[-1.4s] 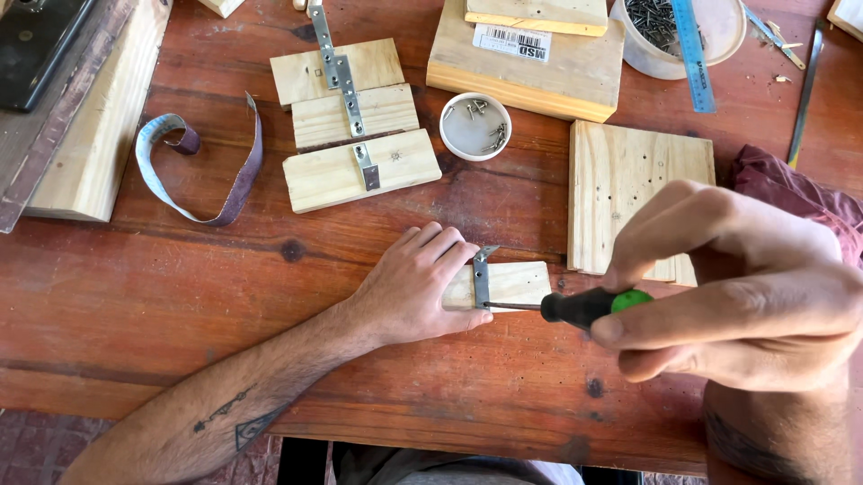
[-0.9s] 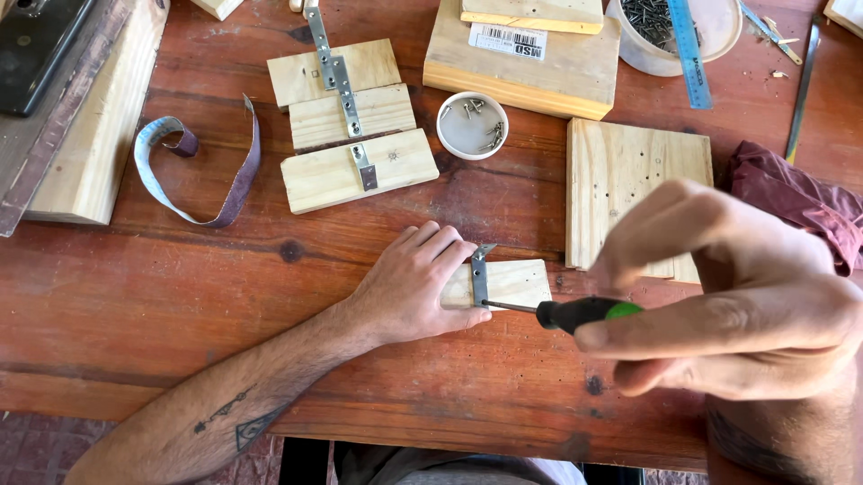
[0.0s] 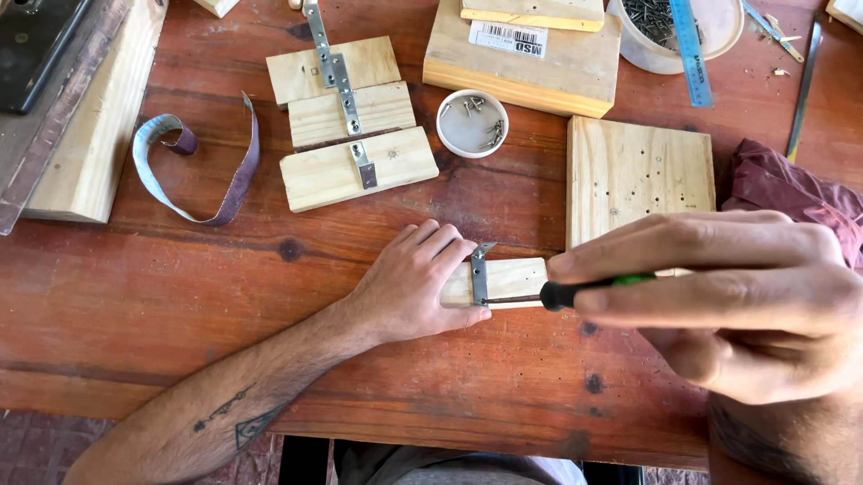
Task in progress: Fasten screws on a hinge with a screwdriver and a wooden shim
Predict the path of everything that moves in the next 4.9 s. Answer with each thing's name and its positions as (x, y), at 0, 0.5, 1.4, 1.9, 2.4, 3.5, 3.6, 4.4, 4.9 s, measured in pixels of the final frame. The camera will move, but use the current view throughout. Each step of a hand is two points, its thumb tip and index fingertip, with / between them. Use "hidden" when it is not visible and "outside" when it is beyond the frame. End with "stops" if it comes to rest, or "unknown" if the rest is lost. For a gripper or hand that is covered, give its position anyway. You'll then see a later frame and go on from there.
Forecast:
black and green screwdriver: (566, 294) (563, 331) (559, 318) (545, 307) (544, 306) (540, 322) (534, 314) hidden hidden
long thin shim strip: hidden hidden hidden hidden hidden hidden hidden (705, 282) (646, 277)
right hand: (658, 298)/(583, 305) (567, 399)/(603, 344) (630, 360)/(586, 324) (597, 347)/(573, 298) (617, 325)/(571, 307) (607, 362)/(563, 345) (617, 345)/(562, 323) (499, 294)/(526, 294) (487, 299)/(502, 299)

